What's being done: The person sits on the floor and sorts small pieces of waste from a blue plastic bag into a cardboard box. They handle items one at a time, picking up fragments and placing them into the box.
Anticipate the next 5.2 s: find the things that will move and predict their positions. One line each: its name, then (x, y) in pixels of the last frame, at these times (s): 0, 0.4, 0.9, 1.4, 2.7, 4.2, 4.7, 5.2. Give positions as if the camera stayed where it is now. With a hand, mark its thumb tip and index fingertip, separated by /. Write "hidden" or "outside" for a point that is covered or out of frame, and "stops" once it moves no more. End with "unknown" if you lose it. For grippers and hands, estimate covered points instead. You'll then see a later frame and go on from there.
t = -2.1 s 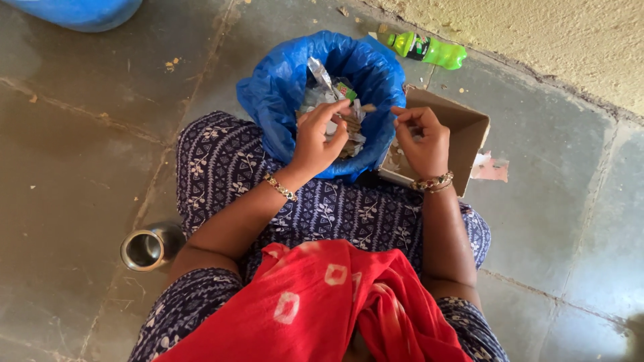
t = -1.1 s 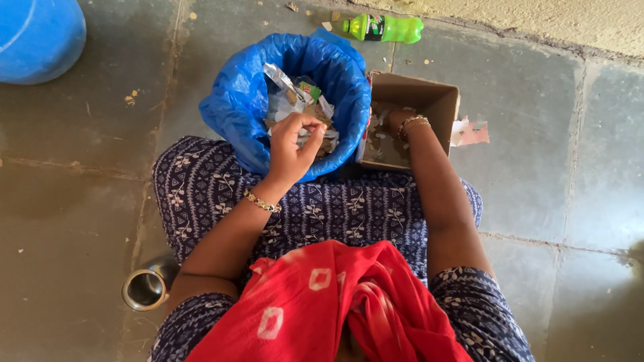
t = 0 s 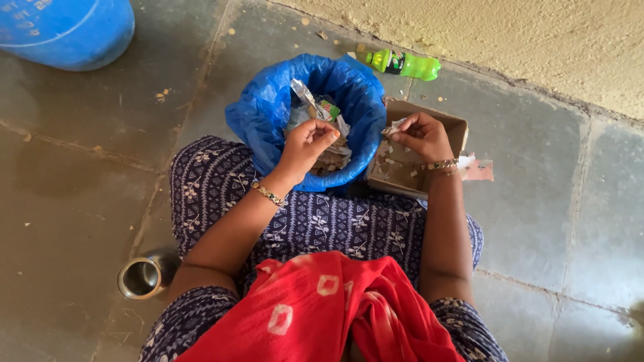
crumpled grey-white scrap: (392, 128) (334, 135) hidden hidden hidden hidden hidden hidden
silver foil wrapper strip: hidden hidden hidden hidden hidden (363, 131) (353, 132) (343, 121)
left hand: (336, 136)/(335, 133) (341, 145)/(343, 114) (337, 135)/(338, 127) (337, 135)/(339, 128) (336, 135)/(340, 129) (347, 146)/(356, 137) (342, 141)/(351, 130) (337, 135)/(340, 128)
right hand: (397, 136)/(403, 128) (363, 141)/(361, 133) (415, 143)/(417, 136) (393, 149)/(380, 135) (406, 143)/(399, 139) (380, 148)/(369, 133) (389, 142)/(381, 127) (408, 147)/(398, 138)

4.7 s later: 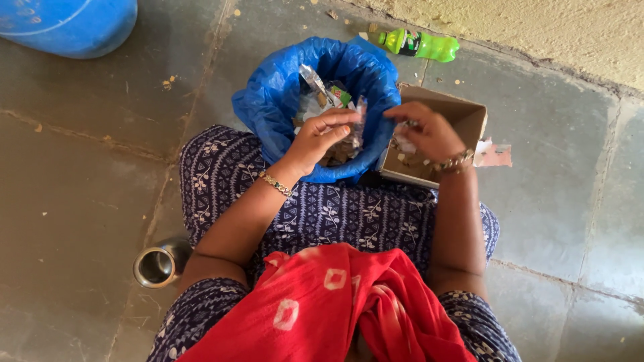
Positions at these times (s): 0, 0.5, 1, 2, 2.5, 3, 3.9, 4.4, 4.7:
silver foil wrapper strip: (359, 121) (351, 109) stops
white paper piece: hidden hidden hidden hidden hidden hidden (422, 107) (363, 137) (361, 143)
left hand: (348, 130)/(358, 119) (344, 124)/(346, 116) (344, 124)/(347, 122) (348, 127)/(349, 115) (345, 124)/(347, 114) (343, 123)/(344, 115) (347, 124)/(348, 114) (357, 141)/(360, 130) (357, 140)/(358, 137)
right hand: (398, 131)/(389, 115) (420, 134)/(410, 125) (415, 140)/(408, 134) (384, 125)/(384, 116) (429, 134)/(420, 119) (423, 149)/(410, 128) (432, 104)/(434, 100) (365, 143)/(369, 123) (368, 145)/(374, 138)

